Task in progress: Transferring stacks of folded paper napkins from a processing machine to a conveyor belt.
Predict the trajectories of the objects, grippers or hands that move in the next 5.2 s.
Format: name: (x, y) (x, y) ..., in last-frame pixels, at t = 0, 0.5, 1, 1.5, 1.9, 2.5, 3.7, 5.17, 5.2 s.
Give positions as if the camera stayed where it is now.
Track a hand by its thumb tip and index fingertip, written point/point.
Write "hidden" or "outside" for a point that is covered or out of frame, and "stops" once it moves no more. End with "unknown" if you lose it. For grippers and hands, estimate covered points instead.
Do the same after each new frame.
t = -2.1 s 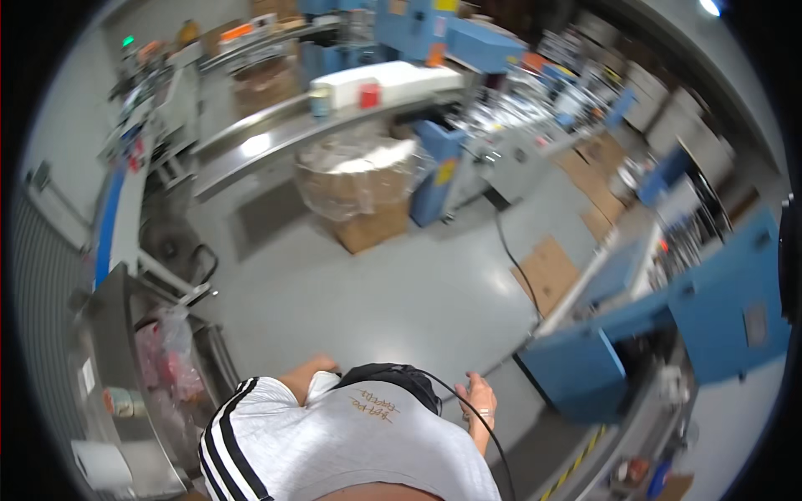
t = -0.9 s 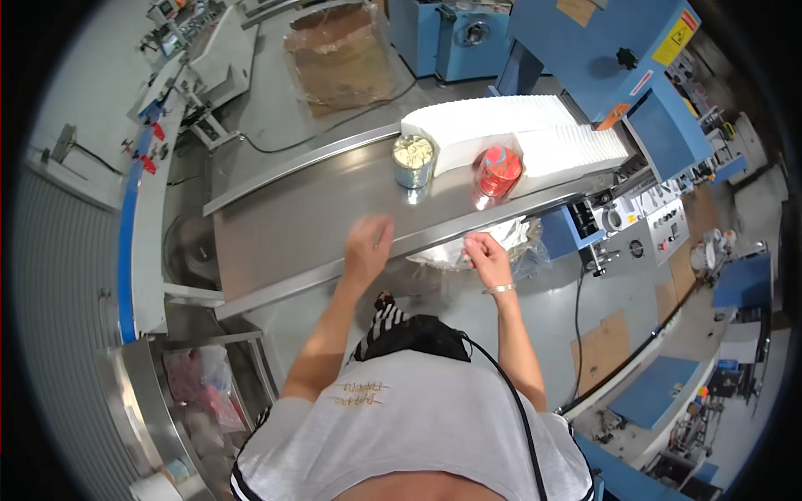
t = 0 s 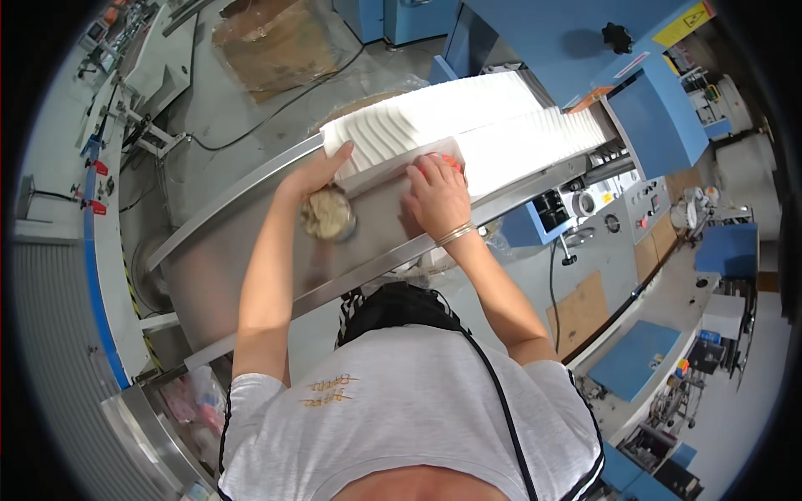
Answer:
long row of folded white napkins: (420, 125) (421, 125) (416, 125) (416, 128) (416, 128) (414, 127) (287, 194) (310, 190) (309, 191)
can with pale yellow top: (330, 215) (344, 242) (344, 242) (344, 242) (344, 242) (344, 242) (344, 242) (462, 104) (462, 106)
left hand: (352, 139)/(342, 148) (337, 133)/(326, 145) (349, 126)/(332, 133) (342, 131)/(327, 140) (340, 131)/(327, 140) unknown
right hand: (408, 198)/(410, 171) (421, 200)/(420, 167) (510, 76)/(510, 75) (508, 73)/(509, 72) (511, 72)/(511, 74) (490, 79)/(503, 86) (345, 149)/(379, 151) (450, 102)/(468, 75) (454, 103)/(471, 77)

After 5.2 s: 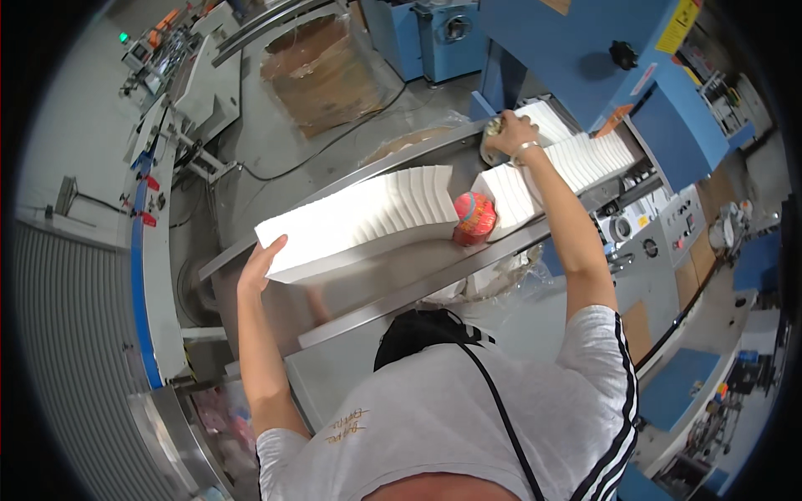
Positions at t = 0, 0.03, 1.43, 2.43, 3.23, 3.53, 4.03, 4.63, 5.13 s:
long row of folded white napkins: (360, 220) (359, 221) (295, 280) (228, 303) (187, 445) (190, 446) (180, 447) (173, 445) (172, 444)
left hand: (283, 238)/(279, 231) (284, 237)/(279, 230) (237, 300)/(237, 285) (202, 337)/(196, 320) (192, 470)/(206, 472) (198, 477)/(209, 487) (161, 398)/(155, 412) (168, 406)/(158, 404) (169, 407)/(159, 403)
right hand: (486, 139)/(501, 112) (490, 140)/(504, 114) (354, 223)/(382, 226) (265, 272)/(271, 243) (170, 420)/(173, 417) (175, 414)/(177, 406) (163, 398)/(165, 401) stops

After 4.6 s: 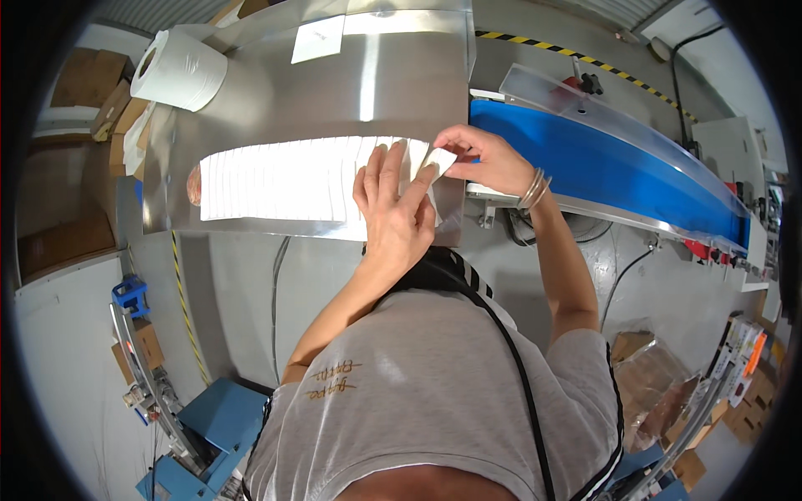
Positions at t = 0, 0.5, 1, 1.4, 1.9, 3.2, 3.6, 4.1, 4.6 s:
long row of folded white napkins: (313, 180) (316, 180) (313, 181) (307, 181) (304, 181) (291, 179) (292, 183) (284, 182) (284, 182)
small white napkin bundle: (435, 167) (446, 173) (533, 148) (617, 173) (617, 173) (617, 173) hidden hidden hidden
small white napkin bundle: hidden hidden hidden (446, 194) (548, 154) (714, 243) (714, 243) (714, 243) hidden
small white napkin bundle: hidden hidden hidden hidden hidden (391, 198) (459, 171) (708, 233) (708, 233)
small white napkin bundle: hidden hidden hidden hidden hidden hidden hidden (360, 230) (527, 150)
left hand: (419, 202)/(432, 170) (416, 205)/(434, 174) (410, 201)/(400, 162) (409, 202)/(415, 173) (399, 200)/(395, 171) (378, 198)/(387, 177) (370, 194)/(363, 171) (368, 199)/(373, 177) (356, 194)/(354, 172)
right hand: (450, 170)/(439, 143) (448, 178)/(441, 151) (551, 132)/(558, 136) (460, 177)/(454, 139) (568, 136)/(583, 134) (413, 170)/(407, 135) (484, 137)/(488, 136) (423, 171)/(414, 133) (547, 134)/(561, 134)

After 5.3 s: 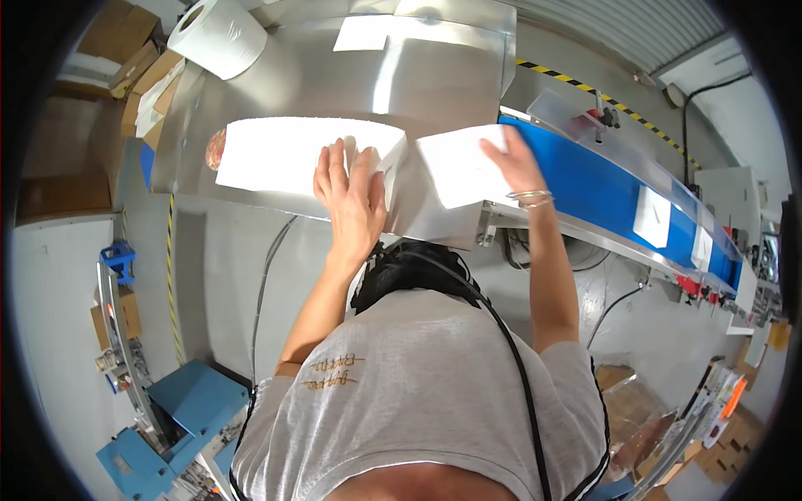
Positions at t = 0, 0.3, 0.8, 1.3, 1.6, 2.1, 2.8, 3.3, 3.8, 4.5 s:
long row of folded white napkins: (309, 157) (307, 154) (303, 155) (295, 154) (301, 152) (296, 154) (292, 152) (286, 151) (285, 152) (279, 153)
small white napkin bundle: (466, 165) (563, 172) (686, 236) (686, 236) (686, 236) (686, 236) hidden hidden hidden hidden
small white napkin bundle: hidden hidden (430, 167) (688, 235) (688, 235) (688, 235) (688, 235) hidden hidden hidden
small white napkin bundle: hidden hidden hidden (355, 143) (401, 157) (547, 168) (684, 234) (684, 234) (684, 234) hidden
small white napkin bundle: hidden hidden hidden hidden hidden hidden (519, 158) (613, 194) stops
small white napkin bundle: hidden hidden hidden hidden hidden hidden hidden (287, 137) (541, 163) (673, 226)
left hand: (377, 179)/(370, 152) (375, 180)/(378, 159) (371, 175)/(362, 148) (363, 178)/(369, 157) (373, 176)/(367, 147) (351, 173)/(354, 152) (342, 172)/(342, 148) (346, 176)/(344, 151) (330, 174)/(331, 152) (319, 174)/(315, 151)
right hand: (482, 144)/(486, 134) (569, 158)/(593, 155) (441, 157)/(440, 139) (510, 158)/(524, 132) (404, 166)/(398, 133) (569, 160)/(596, 156) (534, 165)/(549, 152) (384, 161)/(377, 131) (555, 150)/(581, 148) (527, 142)/(536, 146)

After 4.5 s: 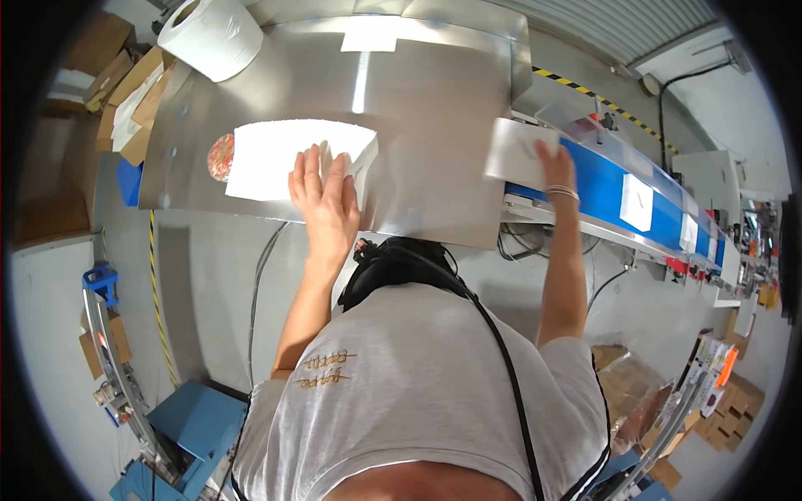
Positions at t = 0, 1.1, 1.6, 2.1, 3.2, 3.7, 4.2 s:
long row of folded white napkins: (301, 160) (286, 158) (287, 160) (279, 160) (278, 156) (279, 156) (272, 153)
small white napkin bundle: (520, 153) (673, 222) (673, 222) (673, 222) hidden hidden hidden
small white napkin bundle: hidden (572, 169) (627, 195) (627, 195) (627, 195) hidden hidden
small white napkin bundle: hidden (326, 143) (418, 150) (675, 229) stops
small white napkin bundle: hidden hidden hidden (334, 150) (602, 187) stops
small white napkin bundle: hidden hidden hidden hidden (323, 153) (537, 155) (611, 188)
left hand: (345, 182)/(342, 157) (337, 180)/(340, 157) (329, 176)/(317, 148) (328, 181)/(334, 160) (320, 180)/(320, 154) (300, 173)/(300, 149) (308, 173)/(297, 144)
right hand: (535, 145)/(541, 147) (536, 150)/(563, 136) (442, 140)/(444, 130) (438, 145)/(445, 111) (360, 160)/(350, 130) (548, 148)/(561, 147) (350, 152)/(342, 130)

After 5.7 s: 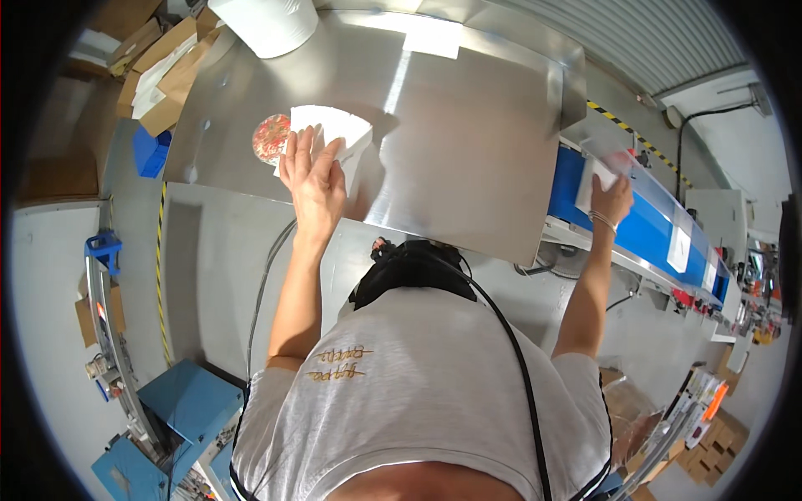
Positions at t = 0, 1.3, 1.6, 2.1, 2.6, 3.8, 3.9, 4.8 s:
long row of folded white napkins: (326, 143) (313, 132) (310, 133) (324, 134) (315, 131) (398, 156) (416, 160) (497, 180)
small white napkin bundle: (599, 188) (698, 261) (698, 261) hidden hidden hidden hidden hidden
small white napkin bundle: hidden (336, 137) (343, 142) (363, 144) (342, 139) (573, 202) (584, 203) (691, 261)
left hand: (332, 165)/(341, 142) (323, 166)/(333, 145) (331, 163)/(298, 123) (325, 168)/(321, 138) (322, 168)/(327, 144) (376, 164)/(371, 139) (393, 169)/(390, 143) (485, 210)/(502, 194)
right hand: (588, 174)/(606, 171) (386, 154)/(380, 121) (370, 144)/(372, 130) (363, 146)/(353, 109) (363, 150)/(356, 118) (570, 182)/(570, 178) (582, 185)/(582, 181) (509, 213)/(511, 180)

